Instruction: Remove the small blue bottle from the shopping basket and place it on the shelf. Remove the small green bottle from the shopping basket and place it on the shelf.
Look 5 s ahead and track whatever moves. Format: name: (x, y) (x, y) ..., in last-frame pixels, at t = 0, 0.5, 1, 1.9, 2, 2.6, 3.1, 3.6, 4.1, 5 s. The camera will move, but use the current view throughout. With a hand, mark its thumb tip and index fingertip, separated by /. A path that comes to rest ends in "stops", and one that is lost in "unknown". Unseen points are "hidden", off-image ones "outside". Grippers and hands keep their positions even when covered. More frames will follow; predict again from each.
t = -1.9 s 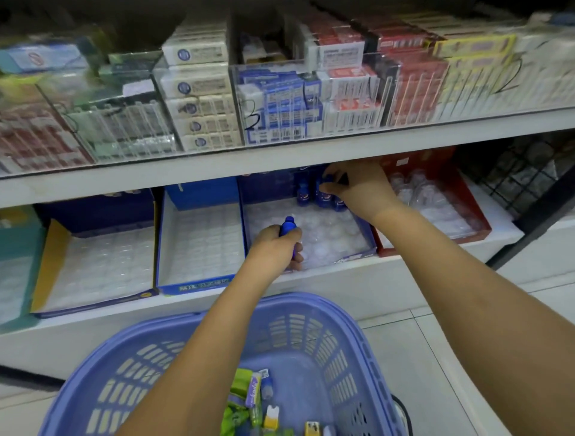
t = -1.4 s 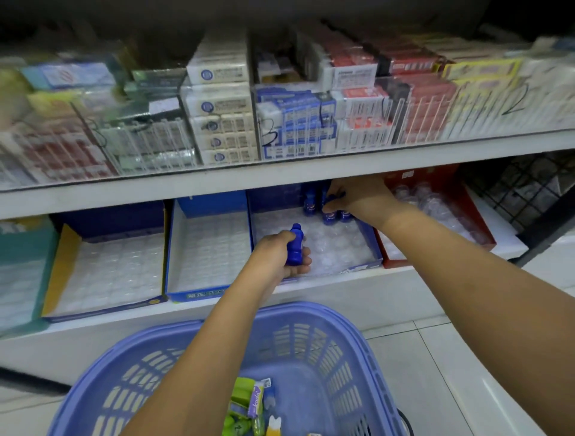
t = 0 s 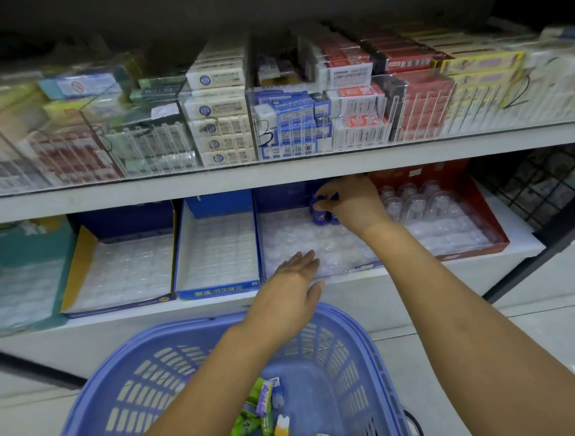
small green bottle: hidden hidden hidden (251, 350) (257, 316) (266, 265) (271, 203) (270, 206) stops
small green bottle: hidden hidden hidden (243, 383) (235, 352) (247, 256) (222, 256) (221, 256) (230, 250) (282, 204)
left hand: (321, 276)/(318, 249) (316, 277)/(317, 257) (227, 435)/(238, 416) (235, 385)/(231, 394) (227, 355)/(232, 363) (242, 266)/(262, 266) (221, 265)/(227, 262) (222, 270)/(217, 259) (242, 263)/(223, 248) (295, 298)/(287, 253)
right hand: (315, 201)/(315, 195) (309, 211)/(319, 196) (290, 432)/(291, 425) (256, 342)/(246, 345) (264, 313)/(248, 308) (244, 251)/(268, 252) (269, 198)/(271, 203) (264, 207)/(271, 202) (235, 226)/(234, 225) (287, 196)/(293, 199)

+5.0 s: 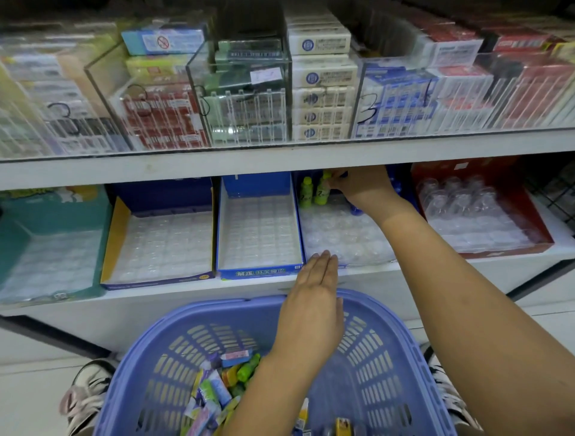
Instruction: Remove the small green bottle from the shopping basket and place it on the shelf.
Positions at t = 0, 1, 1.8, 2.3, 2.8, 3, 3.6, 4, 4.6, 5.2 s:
small green bottle: hidden hidden hidden hidden hidden (283, 378) (298, 334) (323, 285) (341, 184) (337, 190)
small green bottle: hidden hidden hidden hidden hidden hidden (270, 364) (287, 325) (323, 245) (326, 246)
left hand: (339, 285)/(333, 240) (341, 286)/(334, 240) (251, 377)/(256, 372) (245, 414)/(244, 407) (240, 378)/(245, 357) (248, 377)/(248, 364) (280, 367)/(278, 369) (318, 306)/(329, 319) (336, 245)/(335, 244) (334, 256)/(338, 246)
right hand: (329, 182)/(334, 185) (324, 182)/(321, 187) (287, 387)/(292, 377) (268, 392)/(266, 389) (272, 405)/(276, 411) (280, 388)/(281, 379) (308, 340)/(292, 324) (333, 292)/(311, 272) (341, 181)/(349, 176) (335, 188)/(335, 175)

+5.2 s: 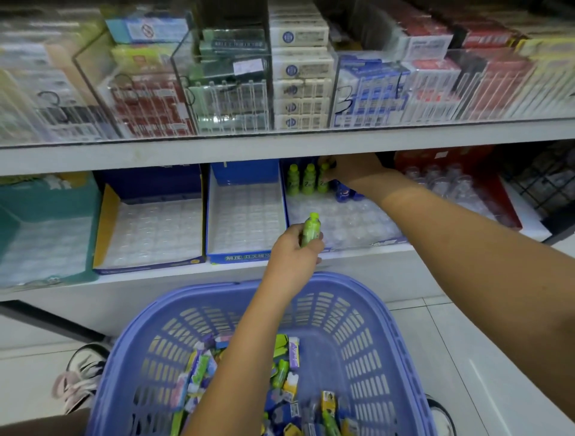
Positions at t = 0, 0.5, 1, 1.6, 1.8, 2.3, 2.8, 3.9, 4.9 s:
small green bottle: (311, 230) (314, 226) (298, 189) stops
small green bottle: (331, 426) (331, 426) (331, 426) (331, 426) (331, 426) outside (297, 361) (334, 192) (309, 186)
small green bottle: (280, 373) (280, 373) (280, 373) (280, 373) (280, 373) (280, 373) (281, 372) (276, 247) (291, 236)
left hand: (319, 240)/(323, 230) (324, 235)/(314, 210) (333, 258)/(323, 227) (298, 276)/(298, 288) (276, 344)/(274, 351) (269, 383)/(268, 388) (282, 380)/(274, 396) (273, 246)/(267, 249) (301, 248)/(288, 236)
right hand: (321, 175)/(322, 162) (313, 219)/(315, 212) (296, 191)/(295, 175) (299, 207)/(307, 206) (309, 345)/(315, 339) (323, 414)/(324, 406) (307, 360)/(294, 352) (335, 196)/(326, 180) (306, 192)/(303, 188)

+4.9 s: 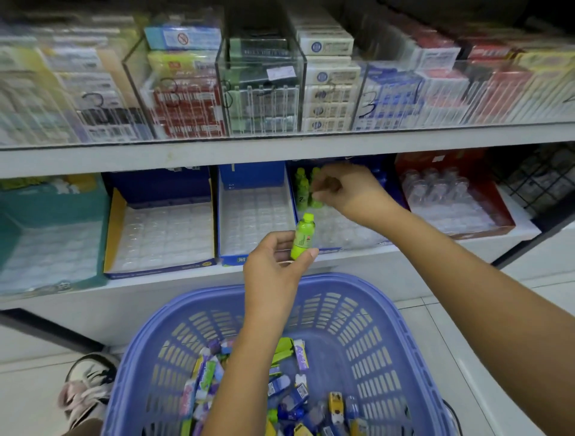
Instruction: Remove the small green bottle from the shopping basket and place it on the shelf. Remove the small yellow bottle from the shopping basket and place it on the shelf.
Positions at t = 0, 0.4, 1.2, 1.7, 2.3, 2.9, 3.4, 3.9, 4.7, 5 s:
small green bottle: (303, 236) (316, 224) (333, 191) stops
small yellow bottle with white cap: (336, 406) (336, 406) (336, 406) (336, 406) (336, 406) (336, 406) (336, 412) (296, 331) (178, 189) (174, 187)
small yellow bottle with white cap: hidden hidden hidden hidden hidden (299, 369) (280, 368) (258, 304) (108, 242) (152, 245)
left hand: (315, 247)/(302, 236) (327, 237)/(306, 215) (346, 267)/(335, 229) (320, 267)/(321, 264) (293, 409)/(305, 382) (304, 378)/(302, 372) (285, 366)/(280, 366) (259, 296)/(269, 294) (110, 242)/(111, 230) (148, 241)/(150, 233)
right hand: (316, 194)/(312, 190) (319, 212)/(324, 207) (330, 189)/(328, 178) (335, 194)/(341, 190) (301, 386)/(302, 389) (306, 376)/(314, 381) (336, 413)/(337, 401) (292, 326)/(277, 312) (188, 180)/(190, 180) (178, 179)/(186, 177)

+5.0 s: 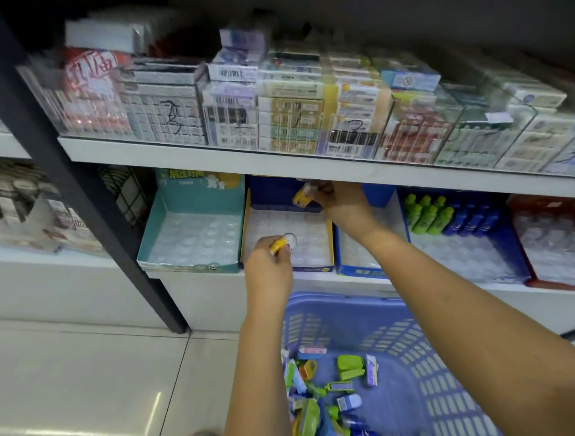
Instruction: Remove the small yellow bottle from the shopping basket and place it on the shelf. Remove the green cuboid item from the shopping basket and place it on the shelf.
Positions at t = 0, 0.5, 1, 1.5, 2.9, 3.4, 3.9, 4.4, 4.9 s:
small yellow bottle with white cap: (305, 195) (261, 205) stops
small yellow bottle with white cap: (282, 244) (275, 242) (274, 226) (278, 206) stops
lime green cuboid item: (349, 362) (349, 362) (349, 362) (349, 362) (352, 365) (365, 322) (306, 242) (194, 202) (176, 206)
lime green cuboid item: (351, 374) (351, 374) (351, 374) (351, 374) (345, 372) (345, 330) (226, 259) (179, 267) (169, 266)
left hand: (282, 240)/(279, 233) (276, 241)/(277, 235) (275, 227)/(269, 217) (301, 259)/(289, 238) (336, 376)/(336, 385) (362, 327)/(364, 331) (246, 250)/(242, 264) (194, 256)/(184, 248) (187, 255)/(179, 248)
right hand: (307, 189)/(309, 188) (260, 199)/(261, 194) (276, 219)/(274, 212) (279, 202)/(279, 195) (350, 375)/(354, 368) (361, 342)/(353, 314) (298, 242)/(300, 223) (200, 200)/(197, 180) (179, 200)/(179, 195)

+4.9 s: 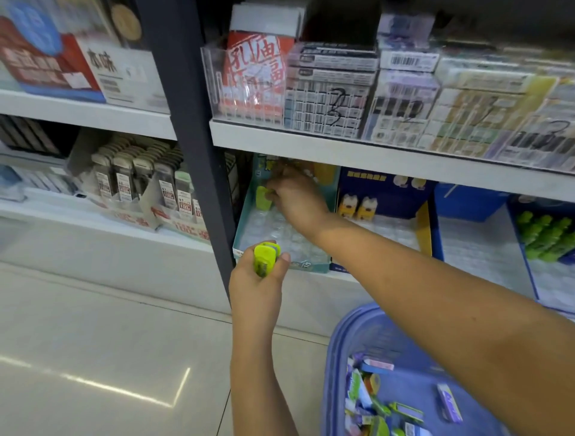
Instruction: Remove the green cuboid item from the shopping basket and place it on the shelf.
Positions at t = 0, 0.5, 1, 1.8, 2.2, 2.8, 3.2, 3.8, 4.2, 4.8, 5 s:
lime green cuboid item: (265, 258) (252, 251) (284, 207) (280, 198) (281, 199) (281, 199) (281, 199) (281, 199) hidden hidden hidden
lime green cuboid item: (406, 412) (406, 412) (406, 412) (406, 412) (406, 412) (410, 410) (452, 389) (344, 231) (254, 204) stops
lime green cuboid item: outside outside outside outside outside hidden hidden (285, 266) (262, 276) (257, 273) (260, 259)
left hand: (284, 250)/(277, 241) (270, 238)/(273, 239) (270, 238)/(267, 229) (280, 243)/(282, 238) (406, 319)/(403, 341) (376, 430)/(360, 396) (395, 402)/(375, 395) (301, 263)/(291, 251) (263, 266)/(272, 265) (259, 265)/(260, 256) (265, 252)/(255, 244)
right hand: (270, 192)/(268, 187) (271, 194)/(255, 178) (291, 206)/(290, 189) (296, 202)/(283, 181) (423, 371)/(422, 368) (405, 411)/(409, 414) (438, 383)/(437, 386) (340, 231)/(339, 208) (258, 202)/(251, 186) (262, 199)/(264, 198) (262, 211)/(254, 185)

